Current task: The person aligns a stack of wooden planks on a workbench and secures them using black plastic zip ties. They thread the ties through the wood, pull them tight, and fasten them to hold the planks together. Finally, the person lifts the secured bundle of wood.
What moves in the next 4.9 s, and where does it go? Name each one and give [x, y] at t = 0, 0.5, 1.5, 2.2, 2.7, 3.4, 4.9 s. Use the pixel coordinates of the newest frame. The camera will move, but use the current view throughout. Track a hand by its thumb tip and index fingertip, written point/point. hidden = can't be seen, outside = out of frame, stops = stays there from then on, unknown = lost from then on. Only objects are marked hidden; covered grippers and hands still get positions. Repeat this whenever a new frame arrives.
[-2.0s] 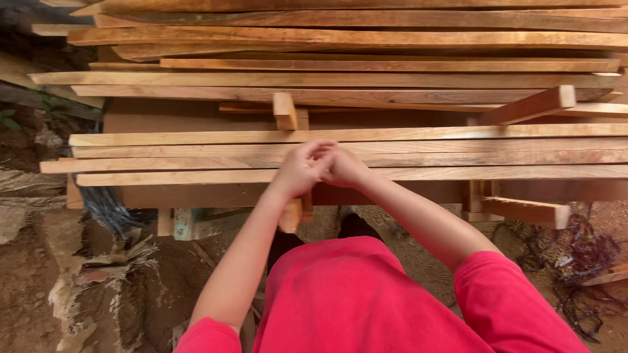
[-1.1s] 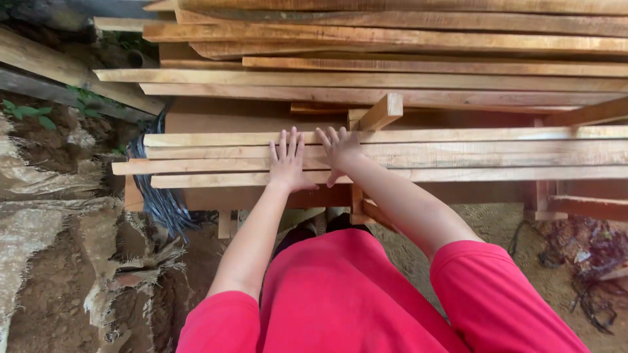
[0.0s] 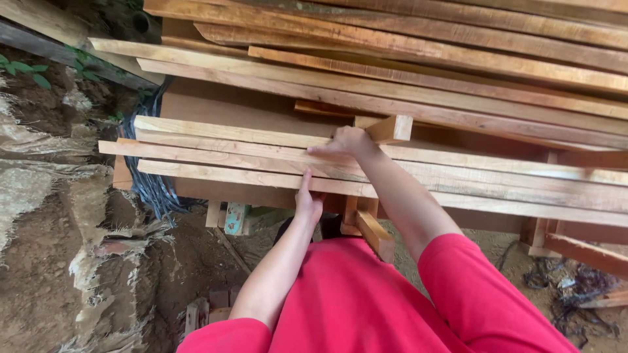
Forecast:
black plastic tie: hidden hidden hidden hidden hidden [204, 200] [337, 157]
left hand: [310, 166]/[307, 169] [310, 169]/[305, 172] [308, 177]/[295, 161] [178, 190]/[179, 186] [172, 193]/[176, 187] [179, 192]/[181, 189] [337, 152]/[333, 153]
right hand: [319, 152]/[342, 144] [300, 151]/[334, 147] [302, 167]/[308, 124] [176, 197]/[176, 186] [181, 194]/[203, 197] [204, 205]/[213, 210] [338, 171]/[339, 158]

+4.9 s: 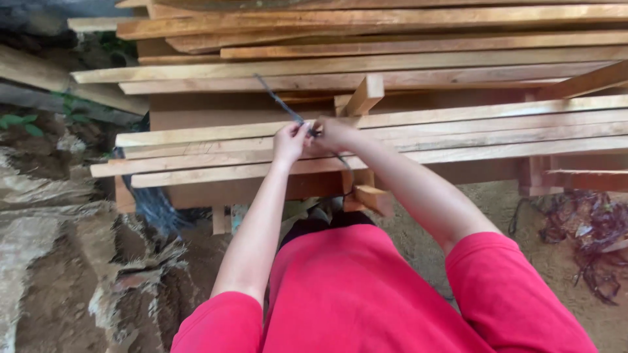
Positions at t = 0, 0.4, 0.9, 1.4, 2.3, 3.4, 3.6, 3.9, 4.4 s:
black plastic tie: [312, 131] [314, 112] [302, 118] [308, 120] [316, 135] [316, 139] [318, 140] stops
left hand: [311, 127]/[309, 129] [299, 166]/[308, 174] [295, 177]/[300, 170] [303, 179]/[305, 174] [325, 182]/[327, 175] [318, 129]/[317, 131] [320, 124]/[315, 125] [310, 127]/[309, 126] [316, 115]/[318, 121]
right hand: [314, 143]/[314, 132] [308, 113]/[308, 107] [301, 115]/[298, 116] [304, 118]/[312, 120] [316, 121]/[316, 121] [321, 134]/[321, 137] [319, 141]/[326, 140] [317, 132]/[326, 137] [320, 119]/[328, 129]

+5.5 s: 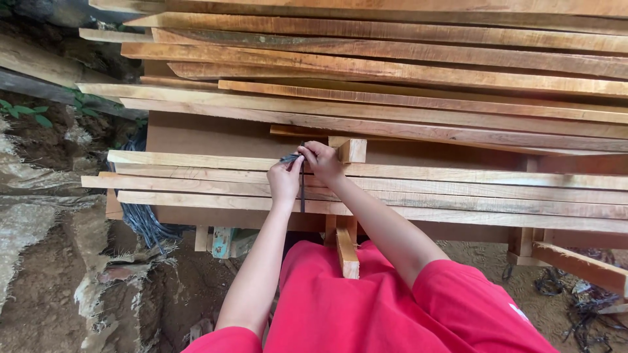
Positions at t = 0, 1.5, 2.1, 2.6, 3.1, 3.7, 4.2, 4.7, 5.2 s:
left hand: [302, 157]/[300, 160] [300, 157]/[295, 159] [303, 184]/[304, 183] [303, 167]/[302, 175] [308, 169]/[300, 177] [303, 160]/[298, 168] [309, 171]/[307, 180] [306, 168]/[306, 179] [311, 175]/[310, 187]
right hand: [300, 146]/[301, 152] [304, 163]/[301, 160] [306, 150]/[305, 153] [308, 151]/[309, 152] [308, 149]/[308, 152] [304, 164]/[311, 172] [307, 153]/[311, 160] [304, 158]/[307, 159] [305, 156]/[307, 156]

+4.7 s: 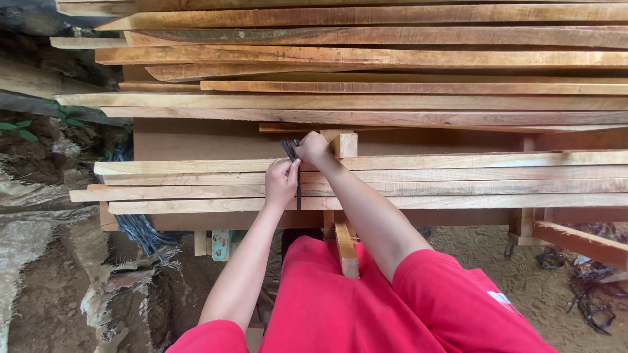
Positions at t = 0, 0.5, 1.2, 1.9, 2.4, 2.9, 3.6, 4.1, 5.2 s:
left hand: [297, 160]/[298, 171] [303, 167]/[303, 178] [294, 153]/[295, 165] [300, 169]/[300, 176] [299, 166]/[299, 173] [292, 161]/[297, 171] [295, 169]/[296, 182] [295, 169]/[299, 177] [288, 138]/[297, 144]
right hand: [296, 151]/[299, 151] [297, 149]/[299, 149] [294, 150]/[295, 149] [304, 163]/[297, 156] [298, 151]/[297, 156] [296, 152]/[297, 151] [295, 156]/[297, 158] [299, 157]/[292, 157] [295, 150]/[294, 151]

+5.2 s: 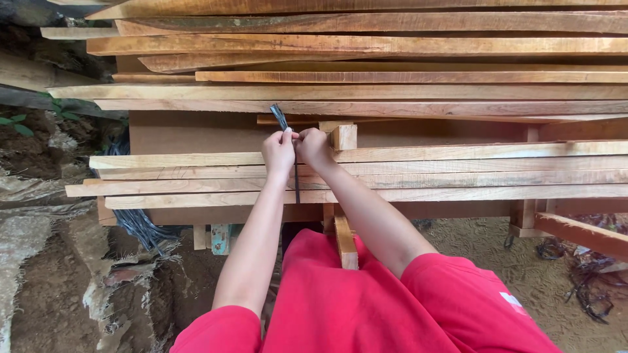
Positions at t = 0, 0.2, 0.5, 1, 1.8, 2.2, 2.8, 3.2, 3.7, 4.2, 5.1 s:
left hand: [289, 130]/[298, 137] [292, 150]/[298, 157] [280, 151]/[289, 154] [284, 127]/[287, 131] [282, 151]/[283, 150] [285, 149]/[286, 147] [289, 146]/[289, 146] stops
right hand: [295, 143]/[294, 144] [295, 142]/[292, 140] [290, 139]/[289, 139] [291, 137]/[291, 147] [294, 141]/[294, 148] [293, 142]/[293, 148] [294, 148]/[291, 143] [294, 147]/[288, 141] [296, 151]/[291, 147] [295, 148]/[299, 148] [301, 151]/[303, 154]

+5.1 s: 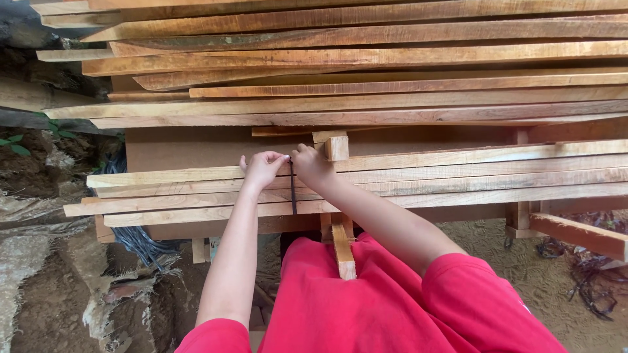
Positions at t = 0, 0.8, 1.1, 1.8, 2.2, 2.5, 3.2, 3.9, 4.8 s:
left hand: [285, 156]/[286, 159] [286, 149]/[283, 153] [287, 150]/[283, 153] [289, 151]/[286, 153] [281, 152]/[274, 143] [284, 160]/[278, 156] [206, 207]/[197, 195] [138, 239]/[136, 237] [189, 255]/[190, 251]
right hand: [295, 160]/[298, 163] [291, 170]/[302, 170] [292, 172]/[300, 171] [294, 171]/[302, 175] [294, 174]/[303, 170] [295, 172]/[299, 162] [220, 193]/[225, 182] [145, 253]/[150, 245] [153, 237]/[159, 234]

